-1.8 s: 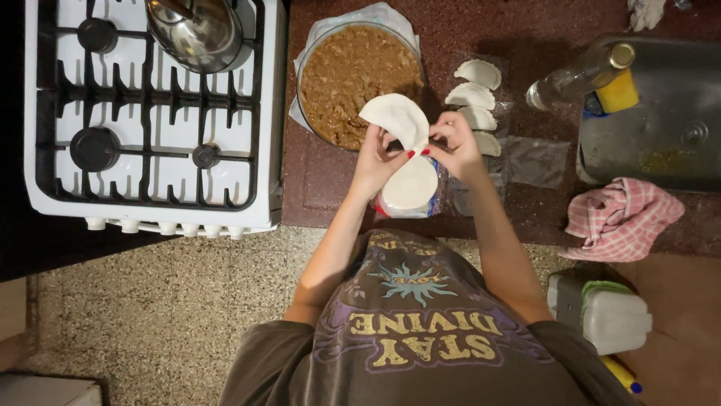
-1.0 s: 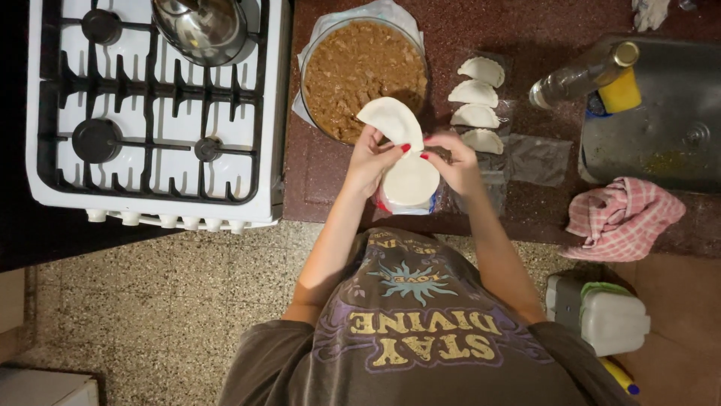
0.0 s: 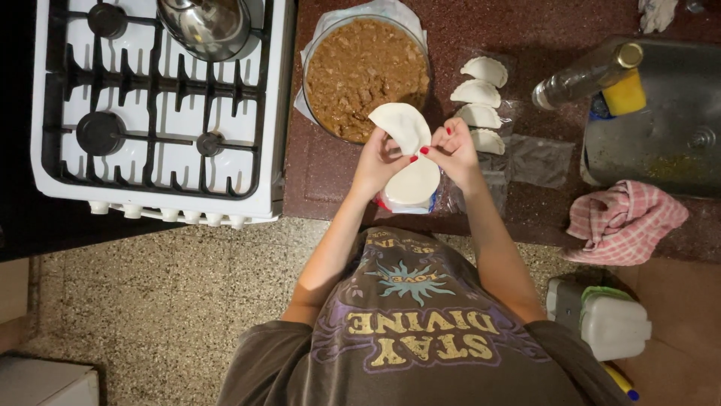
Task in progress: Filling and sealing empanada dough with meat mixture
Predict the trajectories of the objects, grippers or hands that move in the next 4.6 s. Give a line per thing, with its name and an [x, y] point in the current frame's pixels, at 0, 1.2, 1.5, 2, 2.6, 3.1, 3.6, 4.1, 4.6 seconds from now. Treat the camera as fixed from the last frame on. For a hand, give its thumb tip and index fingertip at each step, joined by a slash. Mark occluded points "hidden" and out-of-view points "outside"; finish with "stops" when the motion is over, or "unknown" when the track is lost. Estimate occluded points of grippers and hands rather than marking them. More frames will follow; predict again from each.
white half-moon empanada: [404, 125] [416, 127] [416, 129] [420, 145] [425, 144] [419, 141] [417, 152] [419, 145] [420, 136]
left hand: [415, 159]/[397, 119] [424, 159]/[406, 115] [399, 139]/[408, 118] [411, 148]/[417, 140] [424, 160]/[421, 134] [423, 167]/[416, 138] [421, 166]/[421, 148] [427, 181]/[419, 144] [424, 164]/[401, 123]
right hand: [423, 149]/[448, 131] [433, 145]/[460, 128] [435, 145]/[460, 131] [433, 157]/[442, 154] [437, 162]/[442, 157] [432, 159]/[465, 141] [430, 171]/[434, 168] [432, 162]/[441, 155] [437, 156]/[465, 149]

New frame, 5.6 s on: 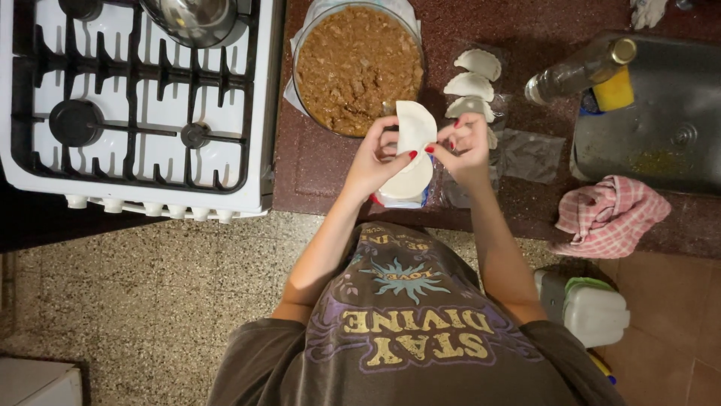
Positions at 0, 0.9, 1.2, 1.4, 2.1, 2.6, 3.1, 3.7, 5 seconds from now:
white half-moon empanada: [416, 130] [422, 152] [426, 140] [432, 141] [426, 146] [421, 154] [423, 140] [416, 144] [409, 158]
left hand: [415, 155]/[401, 120] [413, 155]/[418, 137] [419, 165]/[417, 128] [423, 170]/[418, 129] [415, 163]/[415, 132] [414, 164]/[419, 137] [413, 165]/[420, 126] [401, 147]/[414, 125] [397, 160]/[416, 136]
right hand: [425, 147]/[459, 125] [434, 158]/[436, 153] [435, 157]/[437, 149] [440, 161]/[461, 130] [439, 162]/[459, 148] [436, 159]/[437, 156] [433, 149]/[465, 121] [437, 147]/[437, 148] [433, 149]/[435, 149]

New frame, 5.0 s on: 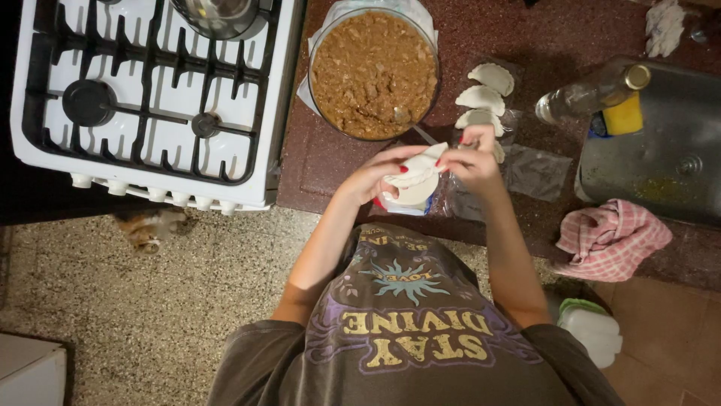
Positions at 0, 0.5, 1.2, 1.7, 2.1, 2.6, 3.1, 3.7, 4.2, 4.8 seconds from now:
white half-moon empanada: [417, 166] [420, 158] [413, 165] [413, 150] [403, 124] [396, 132] [393, 136] [397, 136] [395, 135] [406, 133]
left hand: [405, 167]/[425, 145] [410, 177]/[428, 142] [399, 166]/[421, 147] [408, 167]/[413, 138] [408, 147]/[399, 118] [411, 147]/[399, 129] [415, 154]/[388, 124] [412, 150]/[407, 138] [419, 155]/[390, 123] [416, 158]/[401, 121]
right hand: [441, 159]/[443, 159] [438, 158]/[463, 132] [436, 155]/[439, 151] [435, 142]/[454, 124] [434, 132]/[450, 132] [425, 142]/[426, 144] [425, 145]/[455, 136] [427, 149]/[425, 149] [425, 145]/[430, 139] [462, 114]/[413, 104]

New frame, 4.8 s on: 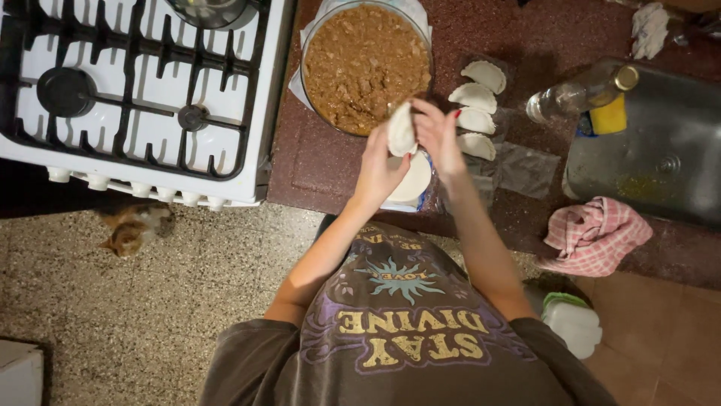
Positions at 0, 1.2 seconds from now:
white half-moon empanada: [401, 130] [507, 182]
left hand: [411, 155]/[397, 117] [375, 154]/[371, 127]
right hand: [458, 111]/[408, 101] [535, 174]/[524, 172]

